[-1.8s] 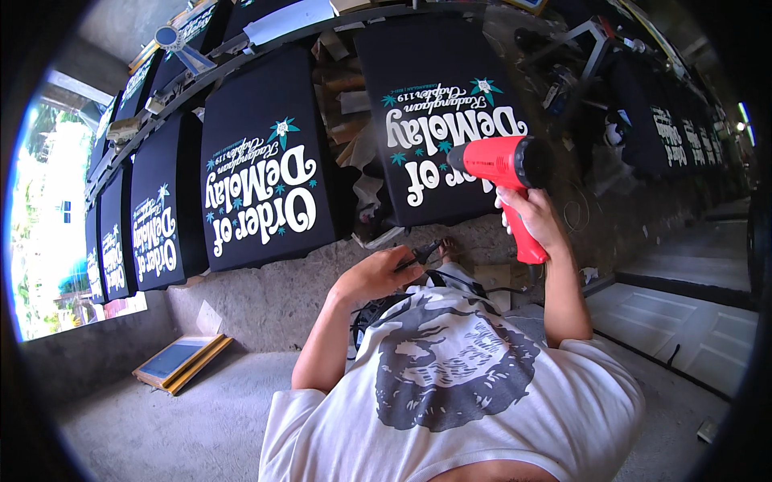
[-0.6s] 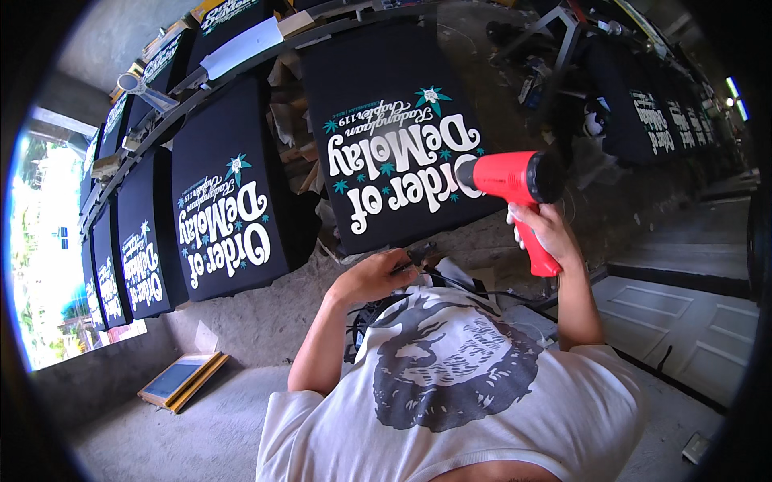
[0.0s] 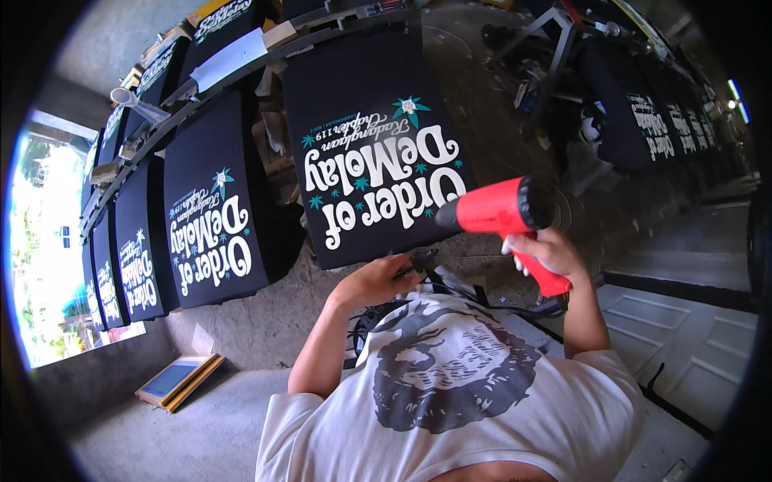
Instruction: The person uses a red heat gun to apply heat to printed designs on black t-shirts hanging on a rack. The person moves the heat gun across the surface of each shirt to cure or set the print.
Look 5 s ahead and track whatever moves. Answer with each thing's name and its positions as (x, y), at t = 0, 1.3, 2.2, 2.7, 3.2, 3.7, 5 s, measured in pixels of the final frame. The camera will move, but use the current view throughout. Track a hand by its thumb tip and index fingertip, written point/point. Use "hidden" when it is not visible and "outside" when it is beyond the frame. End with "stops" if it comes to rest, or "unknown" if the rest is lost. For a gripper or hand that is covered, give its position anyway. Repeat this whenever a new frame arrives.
red heat gun: (502, 214) (417, 178) (352, 151) (333, 172) (378, 207) (454, 173) (436, 154)
black power cord: (415, 264) (395, 273) (333, 287) (297, 304) (317, 305) (369, 291) (420, 264)
left hand: (421, 279)/(410, 275) (405, 288)/(393, 285) (337, 302)/(330, 297) (295, 319)/(295, 315) (313, 321)/(313, 313) (369, 310)/(365, 297) (425, 281)/(414, 275)
right hand: (511, 238)/(504, 231) (429, 207)/(425, 202) (348, 178)/(356, 176) (330, 193)/(339, 197) (382, 220)/(390, 220) (456, 190)/(458, 191) (448, 170)/(444, 166)

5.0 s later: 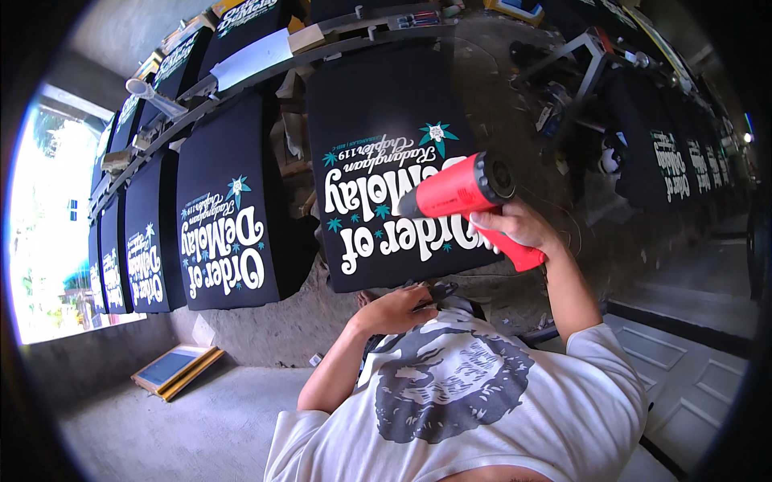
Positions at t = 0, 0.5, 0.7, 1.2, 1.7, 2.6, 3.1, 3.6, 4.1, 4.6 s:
red heat gun: (464, 194) (416, 156) (395, 156) (358, 149) (399, 230) (481, 116) (496, 118) (405, 123) (367, 238) (262, 297)
black power cord: (434, 295) (429, 292) (421, 295) (396, 302) (378, 303) (412, 294) (412, 292) (406, 301) (337, 322) (259, 349)
left hand: (437, 313)/(427, 304) (432, 307)/(423, 302) (426, 312)/(418, 306) (398, 315)/(390, 308) (372, 316)/(373, 307) (409, 307)/(397, 301) (411, 305)/(401, 299) (406, 312)/(394, 307) (334, 333)/(332, 325) (254, 356)/(255, 348)
right hand: (475, 213)/(470, 205) (425, 179)/(421, 171) (401, 180)/(397, 174) (362, 172)/(371, 176) (412, 260)/(409, 248) (482, 126)/(481, 132) (490, 133)/(488, 138) (403, 141)/(407, 149) (372, 265)/(377, 253) (265, 319)/(277, 311)

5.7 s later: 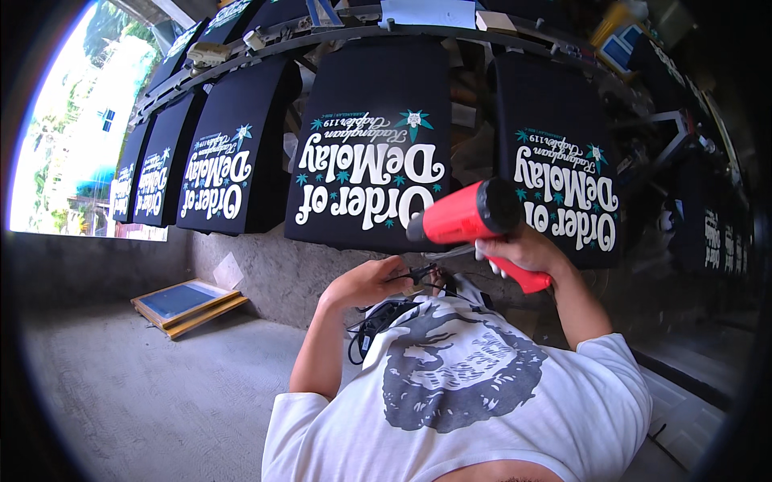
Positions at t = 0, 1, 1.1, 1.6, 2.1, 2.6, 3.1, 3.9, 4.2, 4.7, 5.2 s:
red heat gun: (470, 218) (339, 211) (344, 193) (301, 199) (322, 187) (361, 180) (350, 211) (412, 220) (443, 222) (453, 248) (460, 248)
black power cord: (414, 276) (278, 273) (279, 274) (287, 273) (291, 271) (296, 268) (305, 265) (321, 266) (327, 266) (342, 268) (350, 268)
left hand: (410, 284)/(403, 276) (269, 278)/(270, 273) (271, 281)/(272, 275) (280, 280)/(281, 272) (285, 276)/(284, 269) (289, 274)/(290, 267) (299, 271)/(299, 264) (313, 274)/(312, 265) (320, 273)/(321, 264) (333, 275)/(333, 266) (342, 274)/(340, 265)
right hand: (479, 240)/(475, 236) (332, 235)/(343, 235) (328, 220)/(340, 222) (298, 215)/(310, 219) (313, 212)/(325, 211) (348, 204)/(359, 205) (347, 230)/(358, 227) (397, 243)/(407, 243) (426, 244)/(434, 240) (449, 270)/(452, 264) (449, 273)/(456, 265)

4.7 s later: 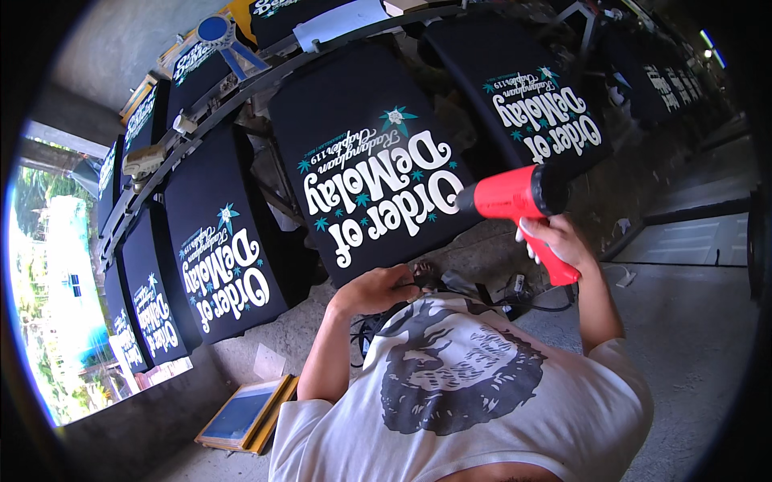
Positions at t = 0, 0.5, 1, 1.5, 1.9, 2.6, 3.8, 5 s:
red heat gun: (514, 200) (517, 197) (496, 170) (482, 150) (474, 118) (421, 144) (319, 159) (359, 128)
black power cord: (419, 281) (425, 277) (418, 277) (415, 274) (417, 269) (409, 275) (310, 320) (373, 282)
left hand: (417, 291)/(406, 286) (424, 286)/(412, 281) (418, 287)/(407, 283) (415, 282)/(405, 278) (418, 279)/(406, 276) (410, 287)/(397, 285) (306, 330)/(305, 323) (372, 292)/(366, 290)
right hand: (524, 218)/(517, 215) (525, 221)/(519, 215) (503, 189)/(499, 187) (491, 164)/(485, 165) (477, 134)/(472, 137) (434, 154)/(432, 159) (318, 178)/(328, 178) (366, 136)/(375, 145)

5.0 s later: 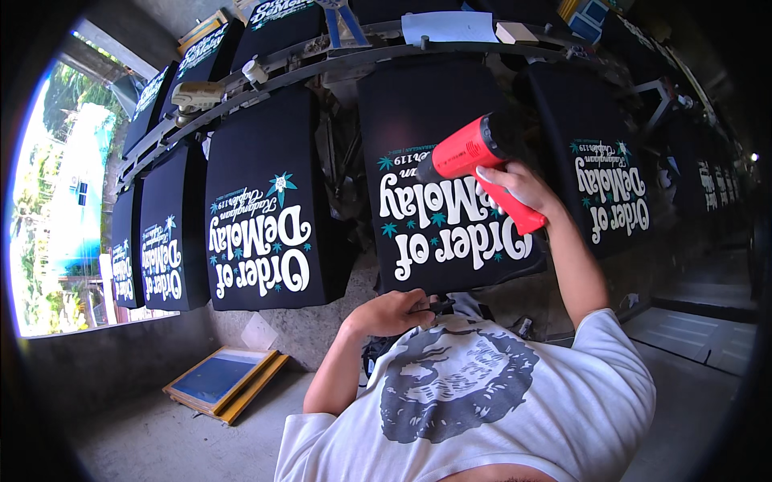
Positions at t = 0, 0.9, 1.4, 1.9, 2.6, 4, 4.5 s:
red heat gun: (473, 154) (537, 131) (541, 137) (549, 144) (546, 188) (479, 134) (448, 141)
black power cord: (434, 306) (462, 300) (467, 297) (466, 301) (452, 310) (431, 315) (425, 314)
left hand: (433, 317)/(423, 311) (462, 309)/(448, 303) (467, 307)/(455, 301) (467, 310)/(453, 304) (451, 321)/(440, 312) (430, 325)/(418, 317) (423, 323)/(413, 314)
right hand: (480, 167)/(480, 176) (539, 144)/(535, 149) (547, 145)/(541, 151) (549, 159)/(544, 164) (544, 213)/(538, 209) (486, 146)/(484, 153) (454, 163)/(454, 168)

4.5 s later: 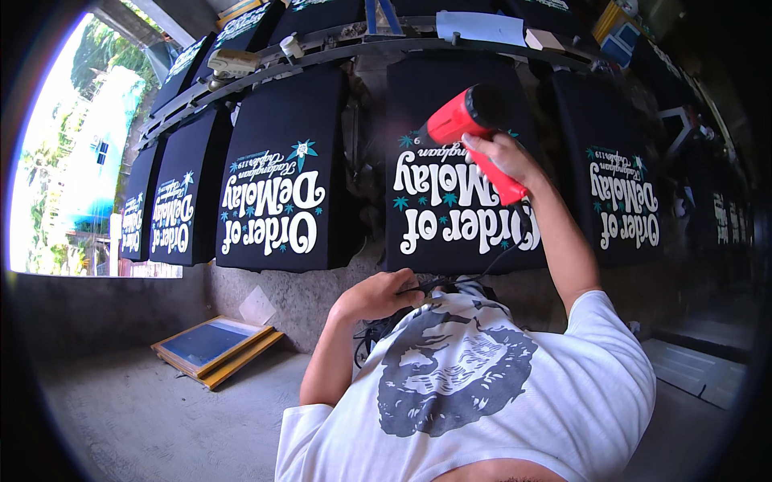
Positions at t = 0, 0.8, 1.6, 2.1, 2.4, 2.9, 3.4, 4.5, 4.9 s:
red heat gun: (463, 122) (554, 199) (596, 244) (575, 158) (544, 130) (373, 191) (306, 236) (306, 204) (283, 216)
black power cord: (423, 288) (447, 287) (472, 287) (472, 281) (445, 282) (346, 295) (250, 306) (279, 285) (264, 287)
left hand: (420, 297)/(411, 288) (448, 295)/(436, 288) (471, 295)/(461, 287) (471, 290)/(457, 284) (445, 292)/(430, 286) (346, 303)/(342, 298) (249, 311)/(246, 309) (273, 287)/(276, 287) (258, 290)/(261, 288)
right hand: (467, 141)/(467, 149) (556, 227)/(550, 228) (601, 265)/(593, 254) (582, 171)/(573, 172) (547, 144)/(543, 147) (381, 219)/(383, 217) (306, 258)/(321, 257) (303, 232)/(316, 231) (280, 243)/(292, 238)

